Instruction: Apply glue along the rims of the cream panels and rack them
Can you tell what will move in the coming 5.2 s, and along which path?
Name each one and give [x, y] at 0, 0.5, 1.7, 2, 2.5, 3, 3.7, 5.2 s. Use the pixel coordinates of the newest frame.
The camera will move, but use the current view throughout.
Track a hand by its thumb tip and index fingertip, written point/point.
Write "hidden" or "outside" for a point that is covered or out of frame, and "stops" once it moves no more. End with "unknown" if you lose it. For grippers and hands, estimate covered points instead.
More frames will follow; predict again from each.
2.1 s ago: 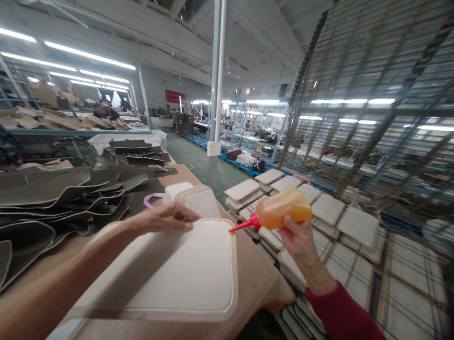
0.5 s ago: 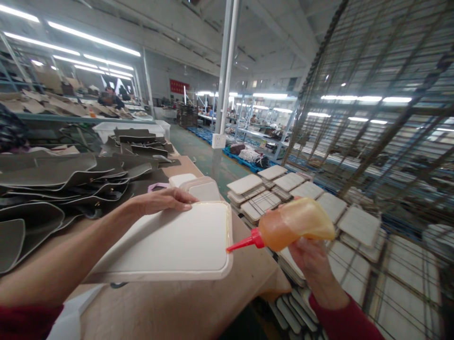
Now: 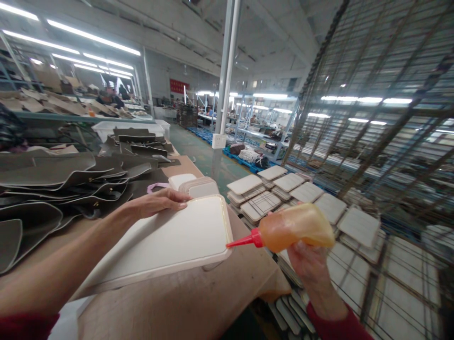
glue squeeze bottle with red nozzle: [292, 228] [294, 229] [285, 226] [281, 225] [276, 227] [273, 233] [268, 242] [261, 204]
cream rounded panel: [163, 242] [169, 252] [186, 254] [185, 255] [183, 259] [186, 257] [192, 242] [199, 246]
left hand: [189, 208]/[199, 205] [191, 209]/[198, 205] [199, 213]/[199, 210] [198, 209]/[196, 208] [197, 206]/[196, 206] [199, 203]/[198, 203] [199, 198]/[197, 198] [206, 199]/[203, 200]
right hand: [293, 237]/[298, 207] [289, 233]/[301, 222] [280, 230]/[299, 213] [278, 231]/[294, 212] [273, 233]/[285, 215] [269, 240]/[282, 221] [263, 250]/[275, 222] [258, 207]/[274, 193]

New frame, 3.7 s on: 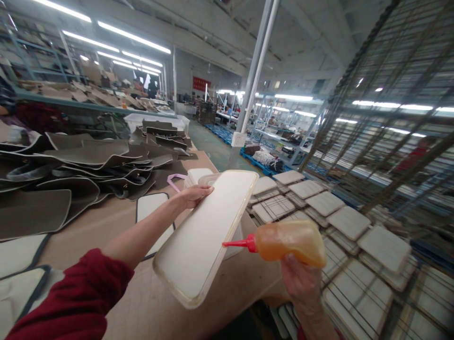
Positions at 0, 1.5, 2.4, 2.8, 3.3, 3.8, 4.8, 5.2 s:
glue squeeze bottle with red nozzle: [288, 243] [282, 205] [277, 230] [255, 254] [325, 216] [322, 218] [292, 230] [283, 206]
left hand: [219, 191]/[217, 191] [226, 193]/[223, 194] [214, 206]/[222, 196] [208, 199]/[213, 188] [199, 207]/[210, 197] [202, 205]/[212, 193] [205, 199]/[213, 187] [206, 199]/[213, 186]
right hand: [284, 249]/[296, 224] [280, 207]/[297, 196] [272, 235]/[295, 220] [262, 256]/[276, 236] [325, 217]/[331, 215] [322, 220]/[330, 214] [290, 235]/[299, 225] [282, 210]/[288, 202]

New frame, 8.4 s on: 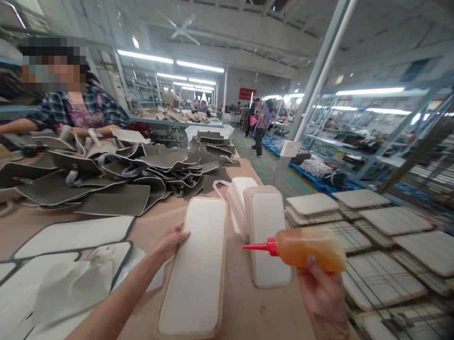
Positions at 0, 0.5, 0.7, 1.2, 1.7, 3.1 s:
glue squeeze bottle with red nozzle: [308, 248] [368, 278] [385, 284] [386, 281] [379, 283] [367, 272]
cream rounded panel: [196, 264] [199, 287] [200, 290] [202, 288] [206, 288] [216, 291]
left hand: [197, 233]/[197, 222] [195, 254]/[192, 238] [192, 255]/[193, 243] [172, 271]/[166, 257] [181, 324]/[163, 317] [210, 339]/[196, 313]
right hand: [306, 252]/[312, 238] [367, 277]/[361, 258] [394, 282]/[378, 264] [404, 280]/[386, 263] [393, 276]/[370, 258] [389, 268]/[359, 250]

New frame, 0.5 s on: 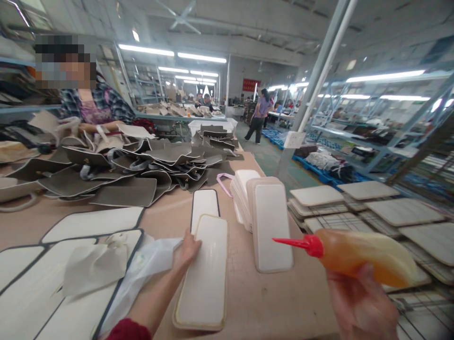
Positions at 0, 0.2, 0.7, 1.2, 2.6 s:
glue squeeze bottle with red nozzle: [360, 257] [377, 262] [379, 260] [373, 262] [363, 254]
cream rounded panel: [204, 270] [205, 273] [207, 271] [211, 271] [220, 273]
left hand: [200, 241]/[197, 227] [198, 243]/[198, 232] [179, 256]/[174, 243] [190, 301]/[173, 295] [215, 314]/[202, 292]
right hand: [359, 255]/[356, 241] [384, 259]/[372, 246] [396, 258]/[380, 245] [386, 255]/[366, 240] [383, 249]/[356, 235]

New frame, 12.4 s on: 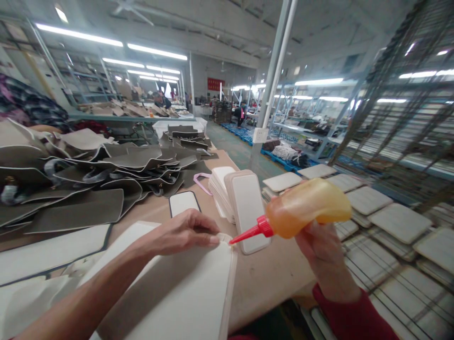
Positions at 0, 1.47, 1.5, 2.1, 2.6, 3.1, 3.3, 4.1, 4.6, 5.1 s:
glue squeeze bottle with red nozzle: [305, 208] [283, 213] [283, 214] [283, 223] [284, 224] [288, 219] [288, 215] [281, 206] [276, 209] [273, 210]
cream rounded panel: [177, 295] [167, 278] [167, 278] [161, 272] [158, 267] [162, 263] [169, 259] [175, 262] stops
left hand: [222, 242]/[213, 252] [208, 222]/[203, 229] [208, 222]/[203, 229] [205, 217]/[200, 221] [197, 210]/[196, 215] [189, 204]/[185, 205] [190, 206]/[185, 205] [185, 209]/[178, 211] [187, 209]/[177, 211] [190, 200]/[183, 205]
right hand: [306, 215]/[303, 190] [285, 225]/[283, 188] [285, 226]/[283, 188] [284, 236]/[287, 197] [286, 234]/[282, 199] [284, 225]/[290, 208] [282, 220]/[297, 199] [276, 213]/[292, 191] [273, 217]/[284, 200] [272, 219]/[281, 199]

